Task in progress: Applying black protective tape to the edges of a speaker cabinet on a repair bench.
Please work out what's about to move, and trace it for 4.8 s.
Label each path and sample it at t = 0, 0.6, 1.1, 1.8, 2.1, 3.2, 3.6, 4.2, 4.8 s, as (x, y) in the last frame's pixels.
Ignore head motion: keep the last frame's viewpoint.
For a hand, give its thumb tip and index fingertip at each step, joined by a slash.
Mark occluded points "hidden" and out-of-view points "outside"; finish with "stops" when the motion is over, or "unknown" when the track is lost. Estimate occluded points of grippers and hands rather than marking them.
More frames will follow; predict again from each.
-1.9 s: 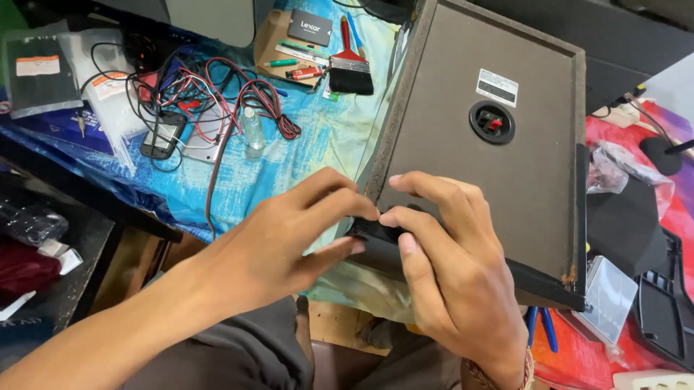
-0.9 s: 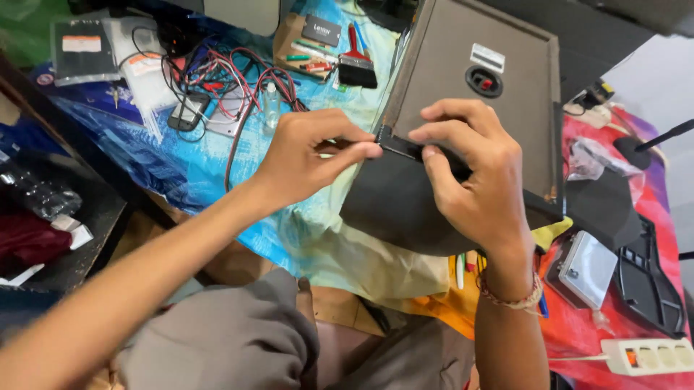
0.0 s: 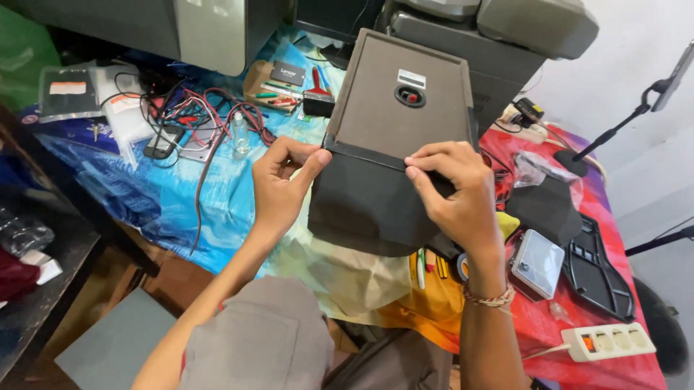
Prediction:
left hand: (327, 153)/(317, 147) (319, 149)/(315, 153) (321, 148)/(317, 152) (369, 155)/(365, 151) (400, 163)/(389, 163) (416, 174)/(391, 141) (404, 171)/(370, 149) (385, 159)/(356, 145) (364, 157)/(354, 143)
right hand: (410, 168)/(405, 167) (406, 170)/(408, 166) (405, 171)/(406, 167) (411, 171)/(409, 166) (427, 182)/(431, 171) (443, 187)/(437, 172) (428, 179)/(438, 174) (397, 169)/(404, 165) (382, 168)/(386, 159)

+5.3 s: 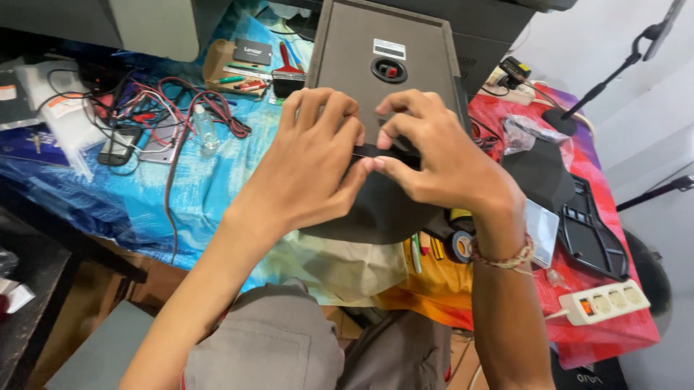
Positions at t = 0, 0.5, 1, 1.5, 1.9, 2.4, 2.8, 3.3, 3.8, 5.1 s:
left hand: (367, 160)/(353, 141) (419, 170)/(400, 149) (431, 173)/(417, 151) (449, 172)/(436, 150) (393, 164)/(379, 147) (301, 151)/(282, 114) (286, 156)/(286, 149) (296, 169)/(286, 148) (290, 160)/(290, 141) (441, 205)/(460, 175)
right hand: (372, 164)/(387, 153) (435, 176)/(443, 164) (451, 180)/(469, 170) (465, 182)/(486, 170) (421, 163)/(422, 157) (328, 150)/(338, 144) (313, 150)/(313, 140) (312, 149)/(306, 137) (314, 155)/(310, 139) (463, 229)/(495, 186)

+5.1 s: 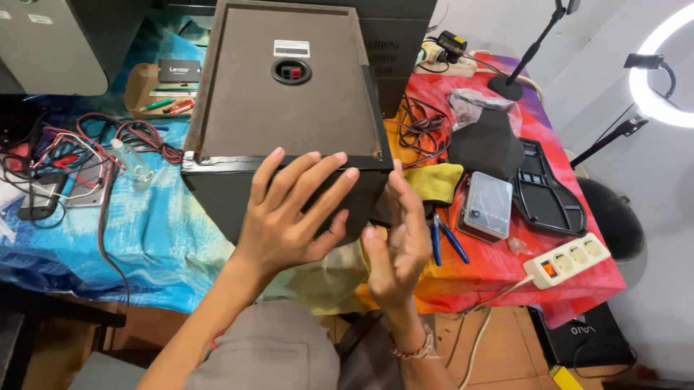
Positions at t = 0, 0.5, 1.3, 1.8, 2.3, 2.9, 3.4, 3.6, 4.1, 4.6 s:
left hand: (343, 207)/(355, 173) (368, 150)/(369, 129) (362, 101)/(373, 89) (360, 87)/(370, 73) (358, 84)/(370, 71) (353, 68)/(371, 49) (340, 65)/(367, 53) (341, 65)/(367, 54) (348, 66)/(372, 59) (367, 64)/(367, 45)
right hand: (374, 226)/(397, 177) (399, 180)/(390, 141) (400, 126)/(379, 102) (393, 115)/(379, 88) (395, 82)/(375, 62) (382, 73)/(370, 59) (374, 68)/(373, 75) (374, 64)/(373, 68) (376, 61)/(389, 51) (378, 57)/(390, 41)

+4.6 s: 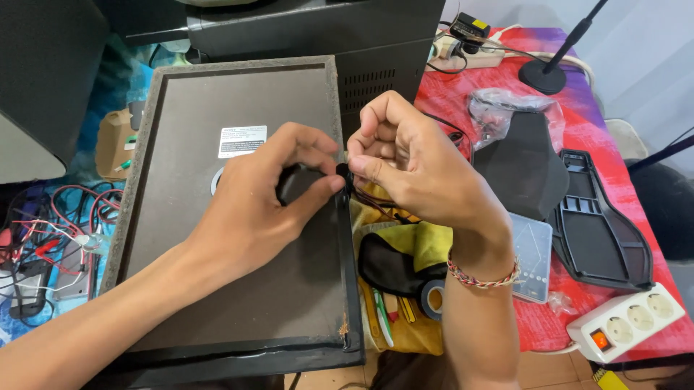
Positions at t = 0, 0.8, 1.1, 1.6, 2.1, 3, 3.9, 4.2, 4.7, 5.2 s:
left hand: (335, 182)/(333, 154) (335, 177)/(320, 154) (325, 196)/(350, 196) (320, 196)/(343, 184) (317, 190)/(340, 176) (312, 194)/(323, 149) (314, 195)/(345, 170) (341, 204)/(344, 176) (355, 224)/(341, 183) (365, 288)/(344, 177)
right hand: (351, 162)/(367, 141) (347, 159)/(365, 142) (352, 154)/(368, 137) (399, 270)/(365, 214) (374, 254)/(351, 199) (383, 217)/(362, 169) (373, 218)/(356, 169) (394, 307)/(361, 250) (399, 316)/(350, 261) outside/(354, 336)

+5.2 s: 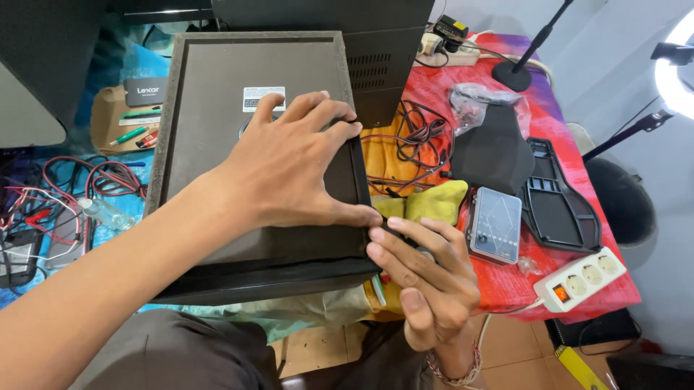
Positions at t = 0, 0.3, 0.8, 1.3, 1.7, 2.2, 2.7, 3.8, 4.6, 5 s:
roll of black electrical tape: (425, 263) (425, 263) (425, 263) (425, 263) (425, 263) (441, 265) (432, 254) (355, 224) (367, 220) (365, 223)
left hand: (376, 220)/(355, 128) (379, 266)/(350, 120) (394, 342)/(419, 274) (439, 328)/(438, 313) (380, 323)/(390, 296) (390, 381)/(399, 373) (360, 298)/(363, 236) (306, 278)/(282, 210) (297, 225)/(296, 227) (287, 220)/(291, 223)
right hand: (418, 290)/(371, 249) (487, 322)/(401, 288) (431, 281)/(428, 272) (504, 304)/(475, 316) (456, 295)/(461, 279) (448, 293)/(446, 276) (472, 310)/(440, 260) (357, 272)/(368, 199) (357, 250)/(392, 222) (363, 254)/(399, 223)

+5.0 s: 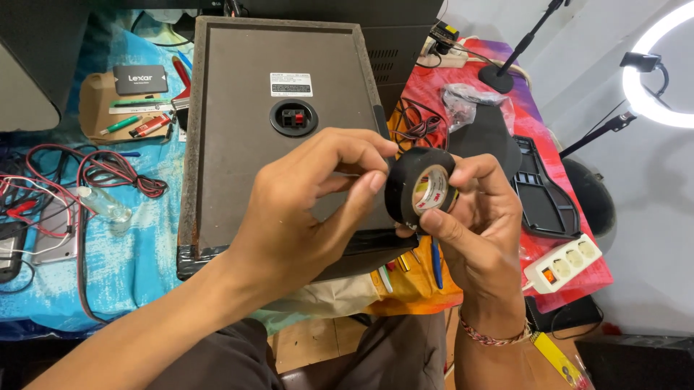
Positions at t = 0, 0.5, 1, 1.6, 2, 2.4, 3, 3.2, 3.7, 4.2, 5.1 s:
roll of black electrical tape: (422, 188) (397, 212) (387, 214) (392, 230) (401, 231) (401, 232) (411, 232) (408, 241) (424, 227) (416, 234) (408, 214)
left hand: (377, 175)/(378, 178) (365, 223)/(358, 193) (348, 237)/(360, 208) (342, 227)/(358, 225) (344, 213)/(362, 208) (358, 217)/(364, 226) (375, 225)/(391, 209) (370, 225)/(379, 221) (347, 220)/(356, 208) (382, 230)/(385, 227) (329, 144)/(331, 151)
right hand: (424, 214)/(454, 187) (380, 213)/(410, 197) (372, 240)/(399, 198) (372, 252)/(397, 209) (390, 248)/(397, 208) (388, 247)/(398, 209) (405, 243)/(404, 206) (398, 256)/(395, 213) (428, 216)/(409, 183) (422, 223)/(406, 187) (418, 222)/(420, 187)

